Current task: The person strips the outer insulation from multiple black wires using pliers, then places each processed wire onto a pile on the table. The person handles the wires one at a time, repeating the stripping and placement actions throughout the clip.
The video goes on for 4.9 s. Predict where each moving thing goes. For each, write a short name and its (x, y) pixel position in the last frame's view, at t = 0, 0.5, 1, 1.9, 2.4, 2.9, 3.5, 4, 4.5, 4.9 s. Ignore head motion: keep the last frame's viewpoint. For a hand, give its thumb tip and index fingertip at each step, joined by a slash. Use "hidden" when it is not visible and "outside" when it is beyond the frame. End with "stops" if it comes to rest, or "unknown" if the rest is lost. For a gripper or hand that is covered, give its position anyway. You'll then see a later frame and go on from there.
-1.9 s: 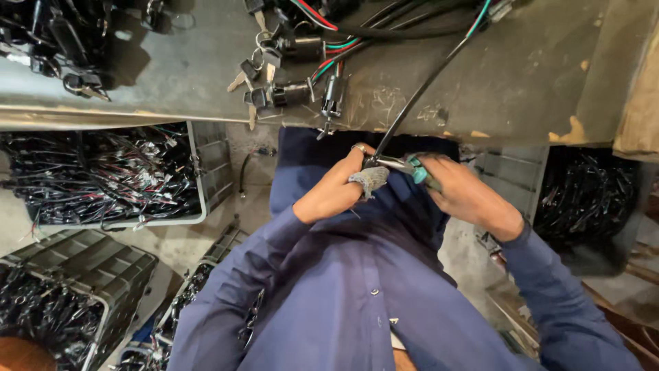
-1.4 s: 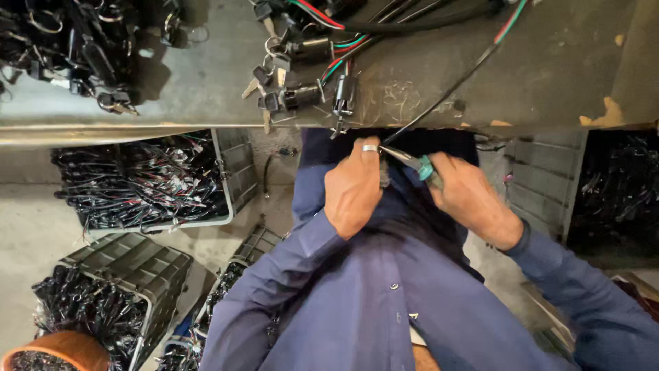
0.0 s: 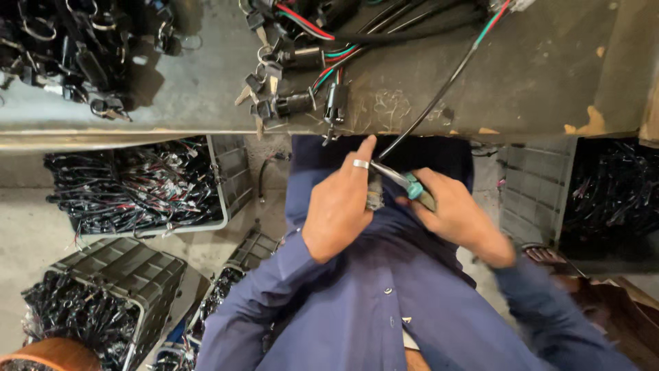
teal-handled needle-nose pliers: (410, 184) (425, 105) (448, 57) stops
key switch with black cable: hidden hidden hidden (525, 189) (492, 104) (487, 176) (486, 171) (503, 147) (505, 141) (497, 127)
left hand: (365, 200)/(369, 140) (135, 74)/outside outside (433, 215)/(444, 196) (406, 188)/(424, 155) (403, 196)/(409, 169) (395, 201)/(410, 159) (411, 184)/(409, 160) (412, 162)/(411, 145) (402, 160)/(404, 140)
right hand: (402, 200)/(409, 180) (434, 125)/(438, 93) (460, 111)/(468, 81) outside (434, 165)/(432, 156) (414, 188)/(421, 170) (416, 181)/(433, 149) (425, 165)/(442, 140) (424, 168)/(438, 151) (419, 182)/(419, 153)

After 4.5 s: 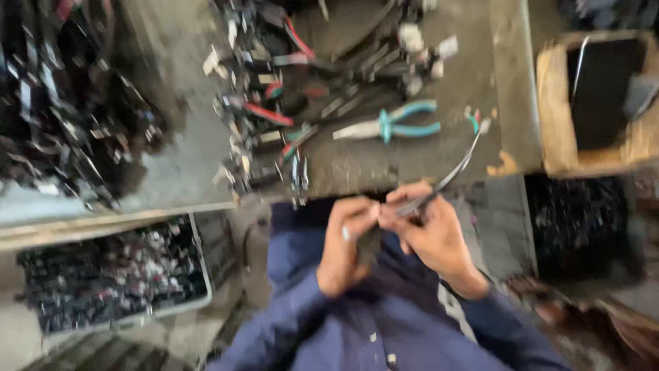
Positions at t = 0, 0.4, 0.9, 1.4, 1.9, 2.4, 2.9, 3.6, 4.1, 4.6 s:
teal-handled needle-nose pliers: (383, 127) (383, 127) (383, 127) (383, 127) (383, 127) (383, 127) (388, 136) (403, 230) (401, 219) (395, 222)
key switch with black cable: (441, 185) (432, 175) (413, 182) (446, 199) (407, 164) (437, 195) (373, 130) (426, 216) (375, 146) (386, 144)
left hand: (371, 212)/(369, 198) (364, 212)/(361, 194) (369, 226)/(367, 193) (375, 234)/(367, 217) (365, 217)/(355, 192) (400, 239)/(399, 216) (351, 200)/(346, 189) (374, 245)/(371, 210) (363, 228)/(362, 212) (356, 230)/(349, 205)
right hand: (381, 216)/(391, 200) (381, 229)/(377, 204) (371, 244)/(368, 212) (386, 215)/(388, 206) (378, 249)/(372, 213) (392, 239)/(389, 223) (386, 154)/(403, 124) (410, 229)/(399, 210) (417, 233)/(403, 208) (401, 233)/(398, 215)

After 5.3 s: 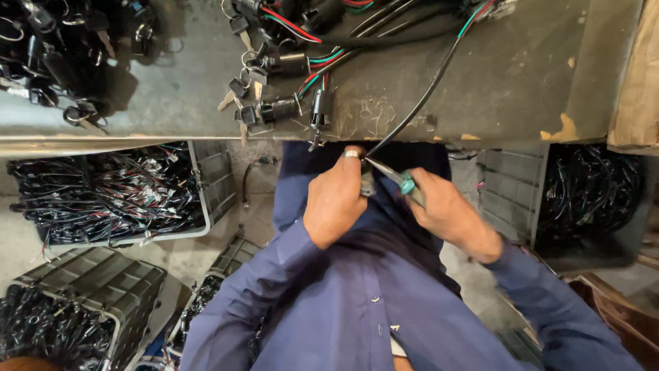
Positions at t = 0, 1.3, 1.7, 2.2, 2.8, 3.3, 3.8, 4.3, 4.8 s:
teal-handled needle-nose pliers: (405, 182) (408, 195) (405, 192) (408, 83) (430, 52) stops
key switch with black cable: (426, 95) (438, 149) (438, 108) hidden hidden hidden hidden hidden hidden
key switch with black cable: outside outside outside outside outside (508, 161) (490, 171) (472, 120) (475, 155)
left hand: (355, 184)/(358, 151) (393, 217)/(412, 177) (366, 213)/(376, 163) outside (320, 95)/(348, 31) (419, 215)/(435, 190) (393, 213)/(406, 197) (387, 192)/(396, 183) (384, 200)/(396, 168)
right hand: (402, 201)/(407, 185) (395, 193)/(393, 178) (396, 201)/(403, 182) (419, 115)/(429, 69) (481, 128)/(439, 63) (591, 181)/(519, 201) outside/(656, 115) (435, 166)/(429, 156) (405, 179)/(411, 169)

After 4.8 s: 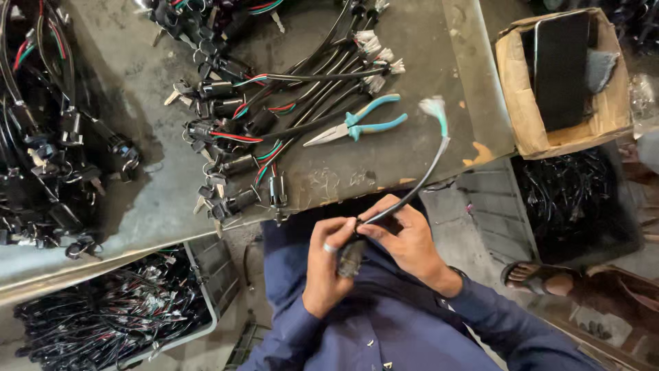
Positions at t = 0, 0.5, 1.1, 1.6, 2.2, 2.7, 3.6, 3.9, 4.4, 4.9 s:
teal-handled needle-nose pliers: (350, 128) (350, 128) (350, 128) (350, 128) (350, 128) (402, 216) (384, 226) (381, 223) (375, 225) (374, 231)
key switch with black cable: (414, 193) (438, 191) (403, 161) (391, 169) (394, 117) (384, 125) (366, 149) (362, 148) (378, 152) (379, 155)
left hand: (355, 251)/(353, 221) (363, 244)/(359, 219) (346, 227)/(338, 208) (357, 232)/(350, 205) (351, 209)/(344, 195) (322, 200)/(326, 198) (348, 243)/(345, 217) (347, 232)/(343, 219) (335, 238)/(327, 212) (338, 242)/(332, 215)
right hand: (365, 228)/(369, 218) (368, 233)/(369, 220) (367, 231)/(366, 208) (365, 246)/(356, 223) (354, 202)/(359, 174) (390, 246)/(388, 223) (402, 237)/(384, 210) (403, 236)/(383, 212) (385, 235)/(382, 220) (378, 244)/(375, 227)

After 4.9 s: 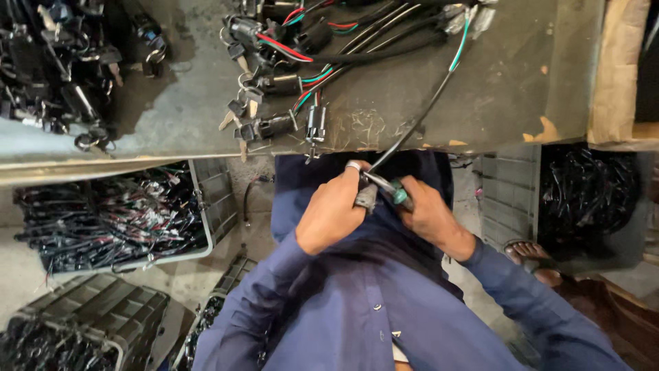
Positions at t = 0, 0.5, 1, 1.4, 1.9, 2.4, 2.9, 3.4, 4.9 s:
teal-handled needle-nose pliers: (395, 192) (407, 192) (424, 179) (401, 119) (412, 90) stops
key switch with black cable: (424, 111) (438, 121) (193, 152) hidden hidden hidden hidden hidden hidden
key switch with black cable: outside outside outside outside (452, 29) (488, 141) (495, 161) (506, 146) (468, 162)
left hand: (363, 193)/(364, 164) (390, 217)/(387, 160) (211, 134)/(199, 109) outside (369, 186)/(382, 125) (399, 222)/(417, 201) (400, 218)/(412, 198) (392, 200)/(388, 160) (382, 198)/(386, 169)
right hand: (398, 205)/(399, 188) (405, 200)/(399, 181) (425, 184)/(421, 164) (419, 144)/(416, 106) (496, 74)/(409, 58) outside/(612, 26) outside/(643, 104) (425, 170)/(421, 147) (393, 187)/(398, 157)

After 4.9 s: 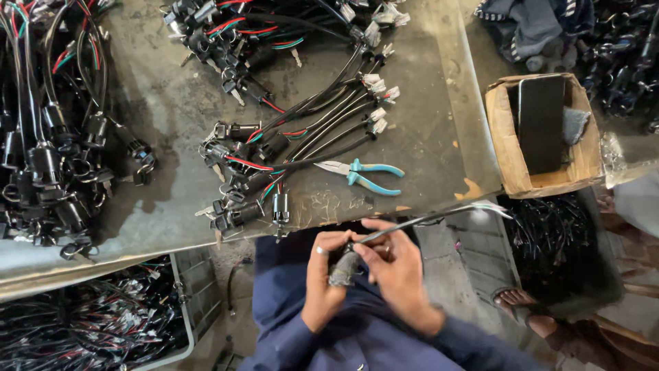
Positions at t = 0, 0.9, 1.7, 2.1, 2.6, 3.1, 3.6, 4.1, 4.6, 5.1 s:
teal-handled needle-nose pliers: (351, 172) (351, 172) (354, 173) (360, 260) (366, 265) (373, 259) (370, 256) stops
key switch with black cable: (410, 223) (338, 170) (317, 153) (336, 162) (344, 175) (300, 175) (326, 173) (325, 170) (332, 164) (323, 163)
left hand: (349, 264)/(346, 237) (357, 252)/(356, 234) (338, 245)/(333, 239) (324, 233)/(332, 224) (316, 248)/(343, 246) (335, 266)/(340, 241) (337, 259)/(336, 250) (333, 264)/(334, 249) (332, 265)/(324, 240) (344, 254)/(338, 239)
right hand: (357, 252)/(358, 225) (355, 264)/(347, 248) (360, 187)/(373, 160) (364, 287)/(357, 248) (370, 281)/(364, 255) (379, 279)/(370, 245) (387, 267)/(375, 242) (386, 268)/(368, 241) (380, 269)/(368, 248) (390, 268)/(371, 242)

